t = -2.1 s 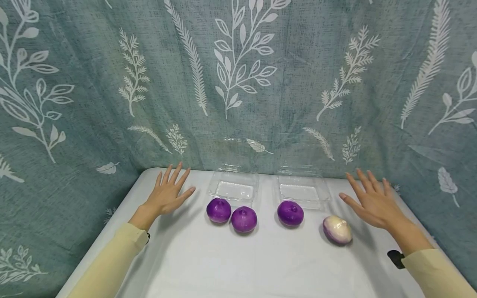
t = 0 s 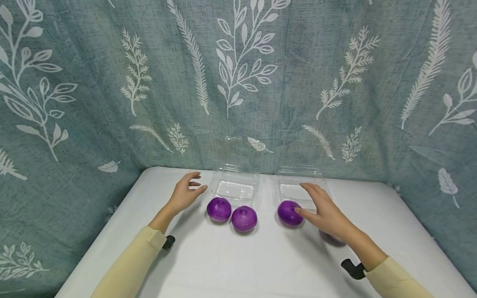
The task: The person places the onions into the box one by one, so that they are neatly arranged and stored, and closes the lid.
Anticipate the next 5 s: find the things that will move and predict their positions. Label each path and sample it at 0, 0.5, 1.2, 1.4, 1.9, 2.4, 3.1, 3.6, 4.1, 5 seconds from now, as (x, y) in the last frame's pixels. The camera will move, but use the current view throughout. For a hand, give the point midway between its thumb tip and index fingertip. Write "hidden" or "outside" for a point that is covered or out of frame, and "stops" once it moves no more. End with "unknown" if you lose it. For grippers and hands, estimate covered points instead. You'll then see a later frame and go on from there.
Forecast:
purple onion: (244, 219) (244, 219) (244, 219) (244, 219) (244, 219) (245, 219) (249, 205) (248, 196) (244, 190) (232, 182)
left hand: (211, 178) (214, 181) (218, 183) stops
right hand: (301, 194) (278, 201) (254, 214) (250, 214) (248, 215) (249, 216) (253, 203) (251, 194) (248, 188) (237, 180)

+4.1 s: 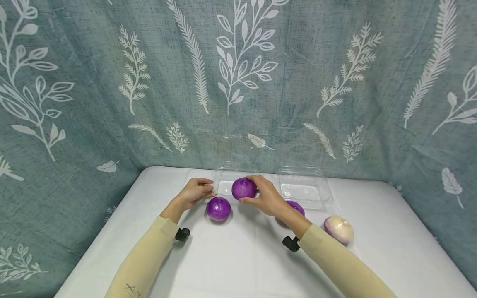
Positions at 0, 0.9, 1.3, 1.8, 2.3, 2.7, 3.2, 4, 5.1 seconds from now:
purple onion: (244, 190) (233, 182) (228, 181) stops
right hand: (248, 187) (237, 180) (233, 179) (231, 179) (231, 181) (231, 180) (235, 178) (241, 186) (228, 204)

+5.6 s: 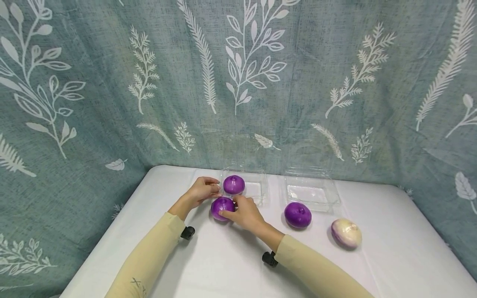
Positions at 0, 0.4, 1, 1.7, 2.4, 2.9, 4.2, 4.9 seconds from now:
purple onion: (223, 209) (222, 209) (220, 210) (226, 208) (239, 203) (248, 193) (257, 182) (256, 182)
right hand: (231, 206) (229, 207) (227, 208) (232, 205) (244, 201) (254, 191) (262, 180) (260, 181)

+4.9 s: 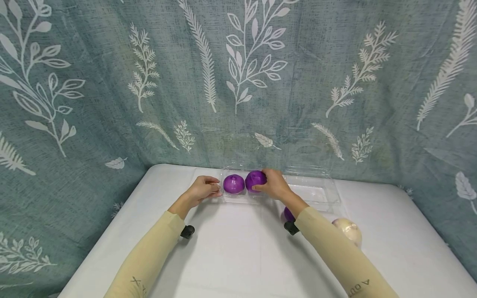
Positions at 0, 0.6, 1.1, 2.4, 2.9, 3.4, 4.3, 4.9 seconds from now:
right hand: (260, 180) (259, 184) (261, 180) (273, 154) (270, 151) (269, 154) (271, 162) (272, 174)

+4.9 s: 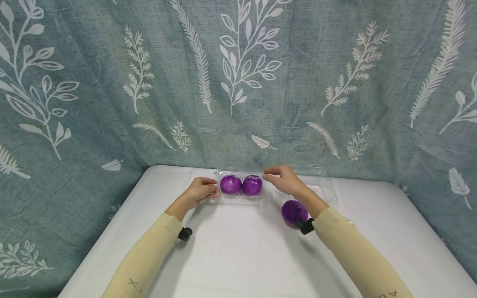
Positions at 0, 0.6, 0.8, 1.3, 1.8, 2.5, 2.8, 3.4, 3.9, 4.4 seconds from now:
left hand: (224, 183) (220, 180) (219, 180) (222, 184) (224, 187) (224, 185) (224, 185) (219, 181) (236, 180) (265, 181)
right hand: (268, 173) (270, 182) (270, 184) (269, 188) (267, 187) (267, 188) (269, 187) (279, 186) (299, 193) (324, 198)

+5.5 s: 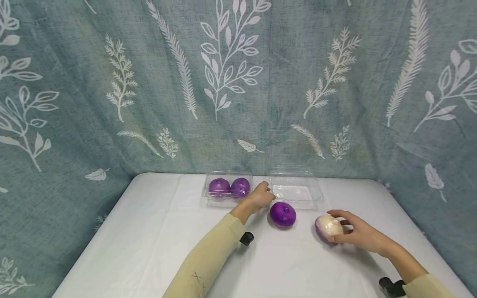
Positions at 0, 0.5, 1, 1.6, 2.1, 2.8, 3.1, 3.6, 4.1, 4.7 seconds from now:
white and purple onion: (329, 228) (329, 228) (328, 221) (315, 200) (306, 191) (292, 186) (287, 184) stops
right hand: (330, 220) (329, 221) (330, 215) (317, 197) (310, 188) (296, 182) (290, 182) (288, 183) (286, 184) (292, 183)

